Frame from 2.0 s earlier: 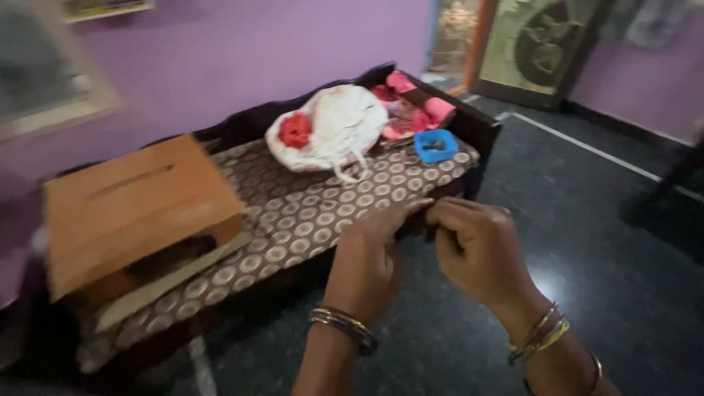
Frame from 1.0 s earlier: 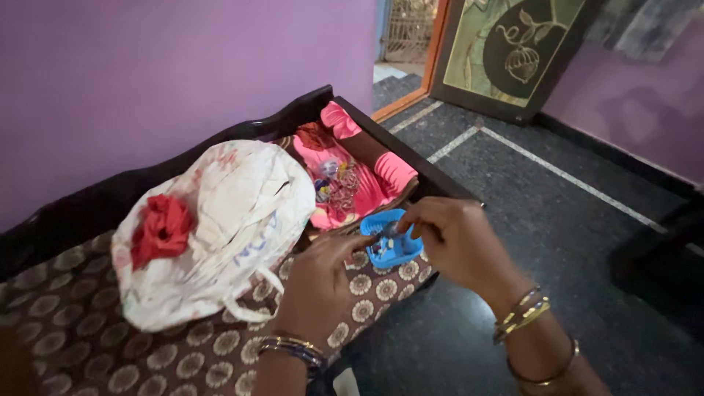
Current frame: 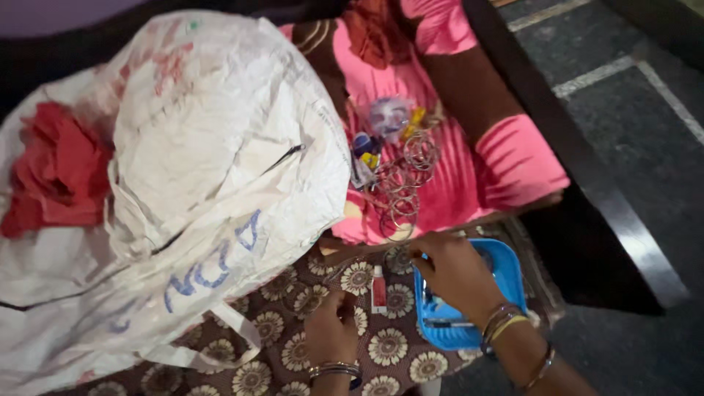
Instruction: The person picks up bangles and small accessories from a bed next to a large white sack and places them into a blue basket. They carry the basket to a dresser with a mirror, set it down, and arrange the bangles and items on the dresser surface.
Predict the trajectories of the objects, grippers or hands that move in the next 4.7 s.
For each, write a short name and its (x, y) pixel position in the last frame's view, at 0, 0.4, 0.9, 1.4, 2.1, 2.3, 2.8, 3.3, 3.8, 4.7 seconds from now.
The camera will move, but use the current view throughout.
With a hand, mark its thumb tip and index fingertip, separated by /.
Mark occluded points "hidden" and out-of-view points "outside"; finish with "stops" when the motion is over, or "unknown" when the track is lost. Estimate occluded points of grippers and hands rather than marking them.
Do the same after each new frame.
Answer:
stack of gold bangles: hidden hidden hidden (278, 328) (331, 290) (332, 291) (348, 288) (379, 289) (393, 285) (423, 278)
left hand: (348, 308)/(350, 298) (324, 271)/(313, 251) (318, 315)/(296, 310) (295, 317)/(271, 312) (326, 276)/(315, 273) (313, 280)/(317, 273) (321, 273)/(335, 269) (379, 271)/(358, 257) (381, 263)/(346, 257) (444, 281)/(412, 268)
right hand: (416, 260)/(415, 252) (397, 262)/(399, 255) (356, 295)/(354, 284) (325, 308)/(316, 300) (363, 268)/(368, 268) (354, 255)/(356, 257) (368, 286)/(374, 282) (405, 288)/(409, 289) (478, 264)/(480, 264) (449, 297)/(452, 290)

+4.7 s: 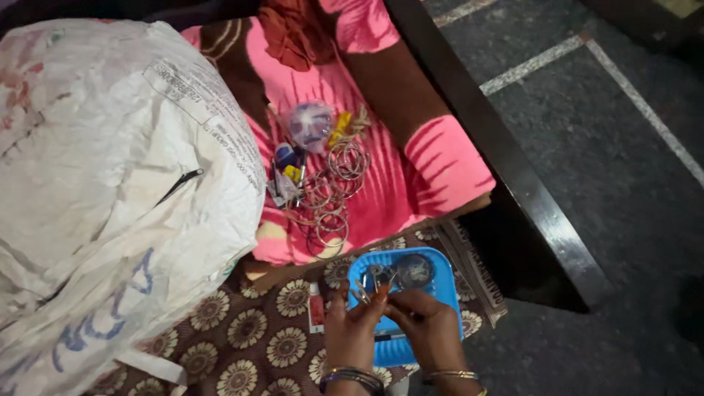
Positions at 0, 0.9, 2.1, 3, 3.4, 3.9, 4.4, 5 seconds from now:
stack of gold bangles: (363, 291) (371, 292) (398, 282) (326, 272) (309, 257) (282, 228) (281, 228) (307, 209)
left hand: (381, 294)/(355, 280) (383, 297)/(383, 283) (412, 282)/(398, 259) (351, 281)/(335, 250) (329, 268)/(316, 244) (310, 232)/(268, 207) (306, 226)/(280, 219) (328, 214)/(312, 207)
right hand: (388, 311)/(392, 302) (419, 301)/(413, 289) (465, 298)/(472, 294) (409, 295)/(413, 296) (408, 236)/(410, 215) (350, 213)/(337, 216) (324, 206)/(323, 195) (353, 225)/(356, 211)

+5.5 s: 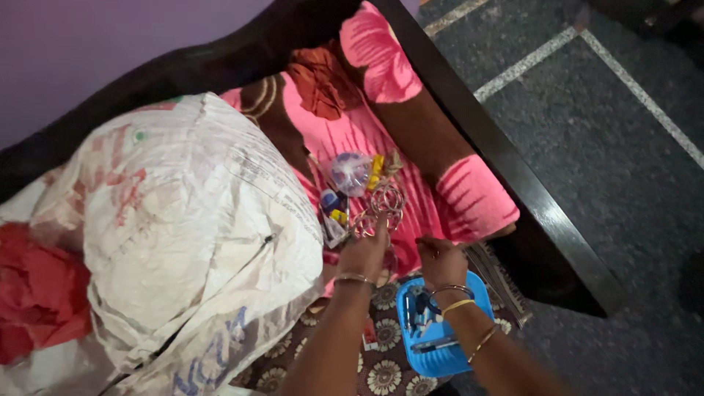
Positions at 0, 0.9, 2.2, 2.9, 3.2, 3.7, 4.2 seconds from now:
stack of gold bangles: (358, 238) (377, 233) hidden hidden hidden hidden (365, 266)
left hand: (376, 240)/(379, 210) (379, 248)/(357, 213) (384, 260)/(383, 235) (365, 268)/(359, 257) (377, 260)/(344, 265) (399, 254)/(368, 240) (394, 273)/(384, 240)
right hand: (420, 244)/(420, 238) (436, 240)/(432, 235) (446, 258)/(442, 251) (431, 249)/(426, 242) (440, 260)/(435, 251) (448, 247)/(448, 228) (439, 253)/(444, 232)

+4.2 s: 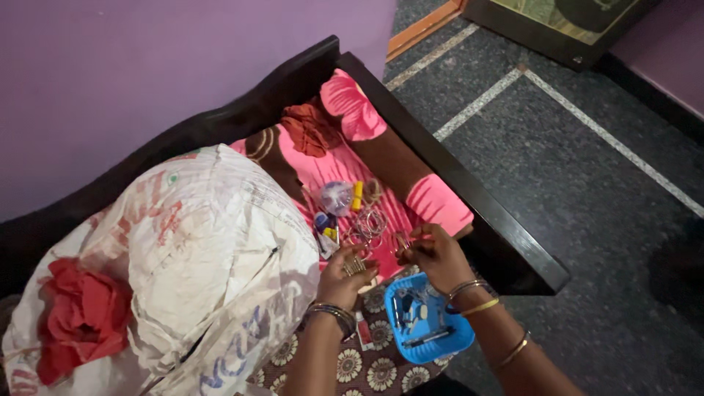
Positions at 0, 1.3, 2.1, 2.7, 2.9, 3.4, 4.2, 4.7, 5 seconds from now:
stack of gold bangles: (353, 266) (351, 278) (324, 244) (338, 260) (342, 269) (353, 254) (360, 270) (350, 274) (331, 261)
bunch of pink metallic bangles: (366, 228) (366, 228) (366, 228) (338, 236) (328, 239) (335, 231) (339, 235) (338, 239) (316, 236)
left hand: (376, 268)/(367, 245) (330, 259)/(344, 257) (302, 222)/(314, 214) (316, 239)/(324, 235) (326, 243)/(339, 231) (329, 233)/(349, 219) (339, 234)/(361, 231) (316, 240)/(352, 231) (301, 237)/(333, 229)
right hand: (412, 252)/(414, 235) (370, 241)/(366, 211) (353, 206)/(355, 199) (363, 230)/(376, 229) (375, 224)/(384, 224) (396, 252)/(392, 250) (399, 236)/(393, 227) (395, 233)/(382, 215) (386, 247)/(379, 243)

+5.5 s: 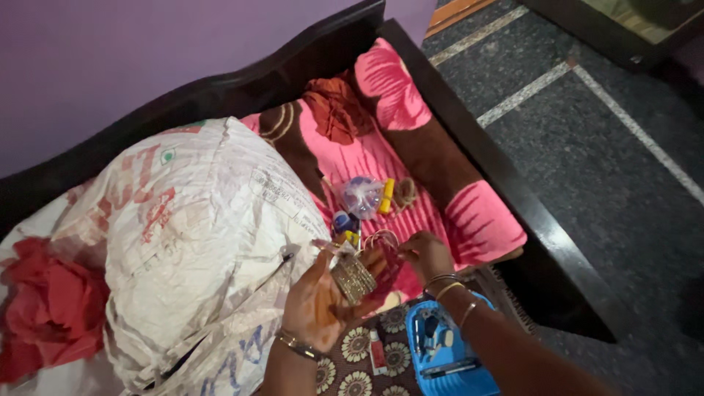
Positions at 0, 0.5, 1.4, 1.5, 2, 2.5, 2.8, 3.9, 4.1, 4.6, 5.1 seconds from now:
stack of gold bangles: (352, 278) (378, 282) (375, 273) (374, 272) (362, 276) (327, 282) (322, 286) (390, 311) (383, 307) (346, 293) (354, 318)
bunch of pink metallic bangles: (333, 247) (359, 253) (357, 245) (357, 246) (338, 248) (299, 253) (292, 259) (384, 254) (376, 257) (334, 250) (341, 272)
thin gold bangle: (383, 244) (383, 244) (383, 244) (383, 244) (383, 244) (383, 244) (383, 244) (383, 244) (383, 244) (383, 244) (398, 241)
left hand: (320, 251)/(349, 233) (349, 254)/(377, 245) (345, 242)/(368, 233) (342, 242)/(367, 232) (330, 248)/(357, 236) (298, 260)/(315, 237) (291, 269)/(312, 243) (348, 258)/(395, 265) (340, 259)/(386, 272) (298, 261)/(342, 248) (317, 278)/(356, 280)
right hand: (402, 254)/(401, 248) (425, 243)/(428, 234) (418, 260)/(415, 252) (414, 272)/(411, 263) (412, 259)/(411, 250) (369, 292)/(376, 274) (388, 278)/(381, 261) (418, 267)/(413, 253) (411, 273)/(406, 246) (388, 271)/(387, 248) (409, 244)/(412, 236)

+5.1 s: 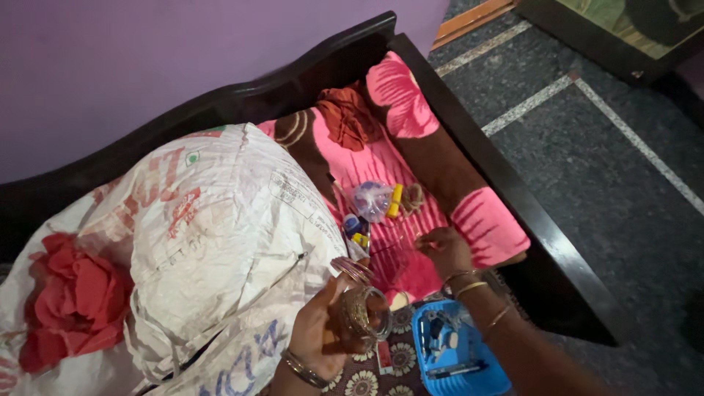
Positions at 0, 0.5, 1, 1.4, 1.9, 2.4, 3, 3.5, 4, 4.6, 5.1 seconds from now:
stack of gold bangles: (364, 314) (390, 318) (391, 324) (400, 325) (379, 320) (325, 281) (367, 251) (465, 319) (446, 320) (391, 322) hidden
bunch of pink metallic bangles: (352, 270) (378, 272) (379, 275) (395, 278) (366, 275) (311, 235) (350, 207) (473, 265) (487, 284) (394, 307) (369, 327)
thin gold bangle: (405, 242) (434, 222) (467, 215) (418, 309) hidden hidden hidden hidden hidden hidden hidden
small clear plastic pouch: (372, 200) (372, 200) (372, 200) (372, 200) (372, 200) (370, 202) (381, 231) stops
left hand: (329, 275)/(366, 278) (355, 275)/(392, 283) (358, 278)/(393, 290) (374, 282)/(409, 296) (338, 283)/(376, 288) (269, 254)/(316, 234) (333, 217)/(367, 221) (427, 245)/(493, 276) (453, 321)/(450, 290) (390, 314)/(392, 326) (374, 335)/(377, 338)
right hand: (414, 247)/(417, 240) (447, 230)/(451, 227) (470, 228)/(469, 222) (426, 298)/(421, 287) (421, 268)/(417, 257) (388, 240)/(368, 222) (392, 257)/(385, 228) (481, 289)/(446, 241) (488, 295)/(472, 266) (408, 356)/(384, 289) (365, 250)/(349, 223)

